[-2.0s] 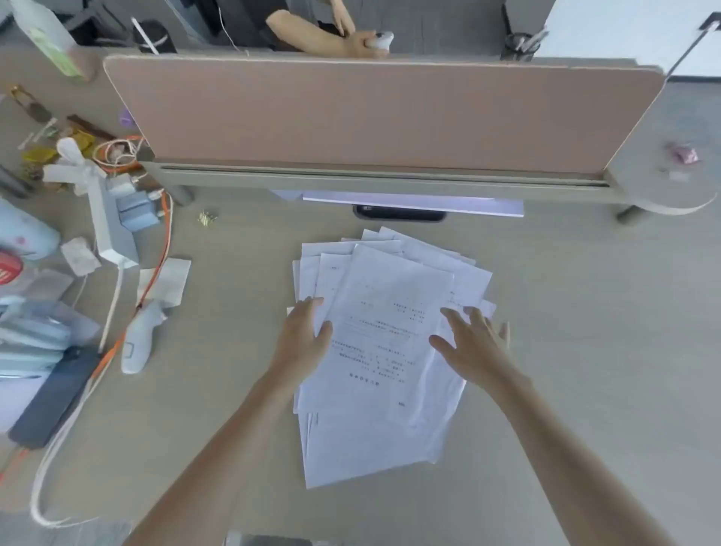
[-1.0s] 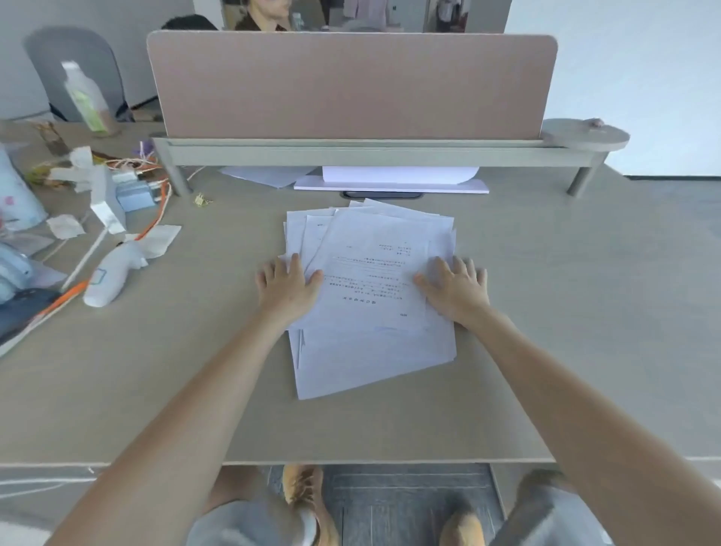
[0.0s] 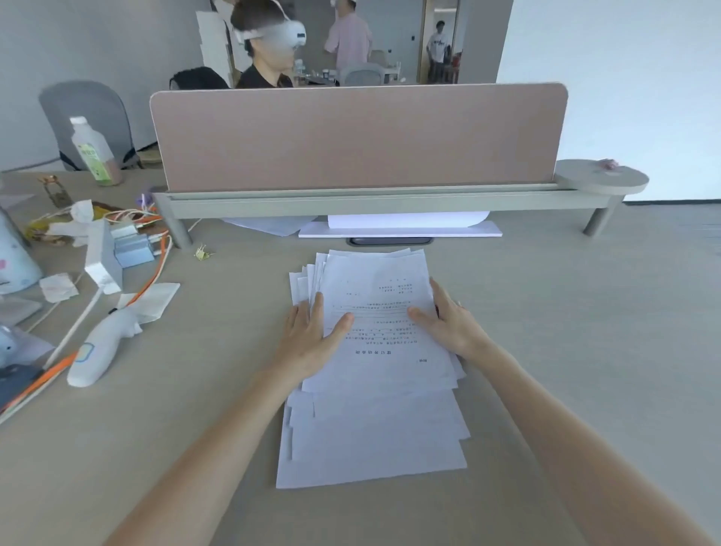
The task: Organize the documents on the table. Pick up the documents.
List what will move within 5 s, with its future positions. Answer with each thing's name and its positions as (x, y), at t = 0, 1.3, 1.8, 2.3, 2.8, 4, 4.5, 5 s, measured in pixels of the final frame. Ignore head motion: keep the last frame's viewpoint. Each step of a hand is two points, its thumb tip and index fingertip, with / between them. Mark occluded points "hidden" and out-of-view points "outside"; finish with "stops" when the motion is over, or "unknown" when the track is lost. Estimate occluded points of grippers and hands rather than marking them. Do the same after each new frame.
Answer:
stack of white printed documents: (374, 358) (376, 360) (363, 345) (358, 201) (347, 201) (351, 269) (356, 276) (359, 271)
left hand: (348, 314)/(317, 295) (324, 330)/(332, 330) (324, 323)/(322, 306) (302, 221)/(301, 205) (295, 234)/(289, 230) (300, 204)/(290, 201) (314, 263)/(311, 261) (312, 254)/(313, 251)
right hand: (408, 306)/(423, 281) (432, 325)/(437, 325) (409, 300)/(418, 303) (425, 231)/(416, 208) (414, 228)/(410, 198) (409, 163)/(435, 113) (414, 214)/(432, 189) (415, 215)/(426, 206)

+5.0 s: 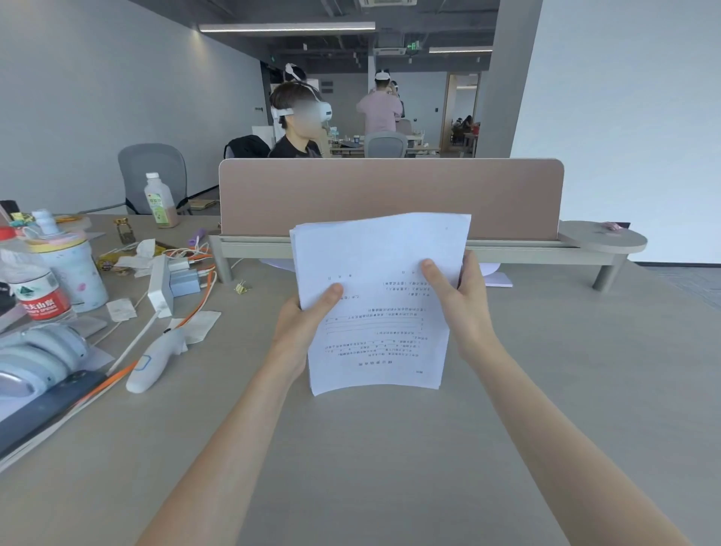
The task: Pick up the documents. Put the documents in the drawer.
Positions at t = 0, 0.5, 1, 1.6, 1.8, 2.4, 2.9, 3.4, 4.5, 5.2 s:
stack of white printed documents: (377, 304) (385, 286) (394, 304) (410, 323) (437, 334) (709, 477) outside outside outside outside
left hand: (341, 288)/(341, 286) (356, 293)/(352, 289) (371, 316)/(367, 317) (390, 317)/(383, 320) (406, 321)/(398, 324) (608, 419)/(575, 416) outside outside outside outside
right hand: (425, 260)/(435, 254) (429, 269)/(435, 266) (443, 314)/(447, 332) (457, 324)/(459, 338) (490, 335)/(488, 347) outside outside outside outside unknown

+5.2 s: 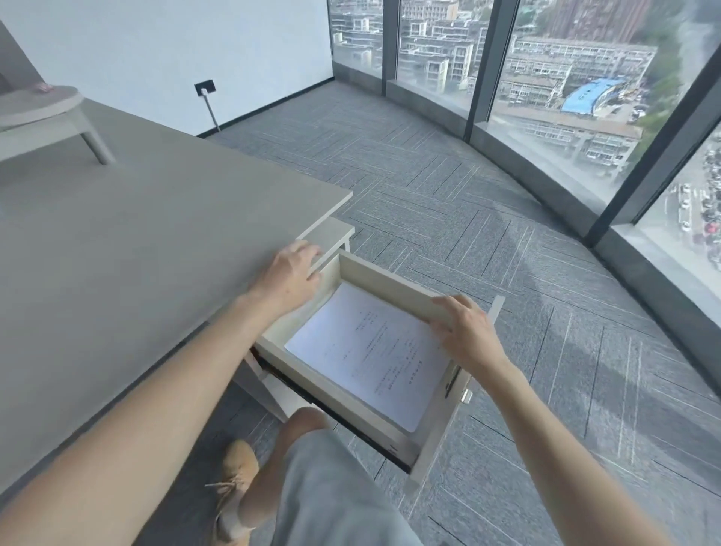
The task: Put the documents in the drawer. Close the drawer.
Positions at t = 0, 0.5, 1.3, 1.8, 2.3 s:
light grey cabinet drawer: (377, 362) (375, 358) (329, 331) (313, 316) (300, 310)
left hand: (315, 270)/(316, 253) (275, 284)/(290, 230) (275, 274)/(279, 223) stops
right hand: (443, 327)/(435, 300) (459, 408)/(479, 350) (381, 360)/(408, 310) (328, 331)/(360, 287) (295, 314)/(329, 274)

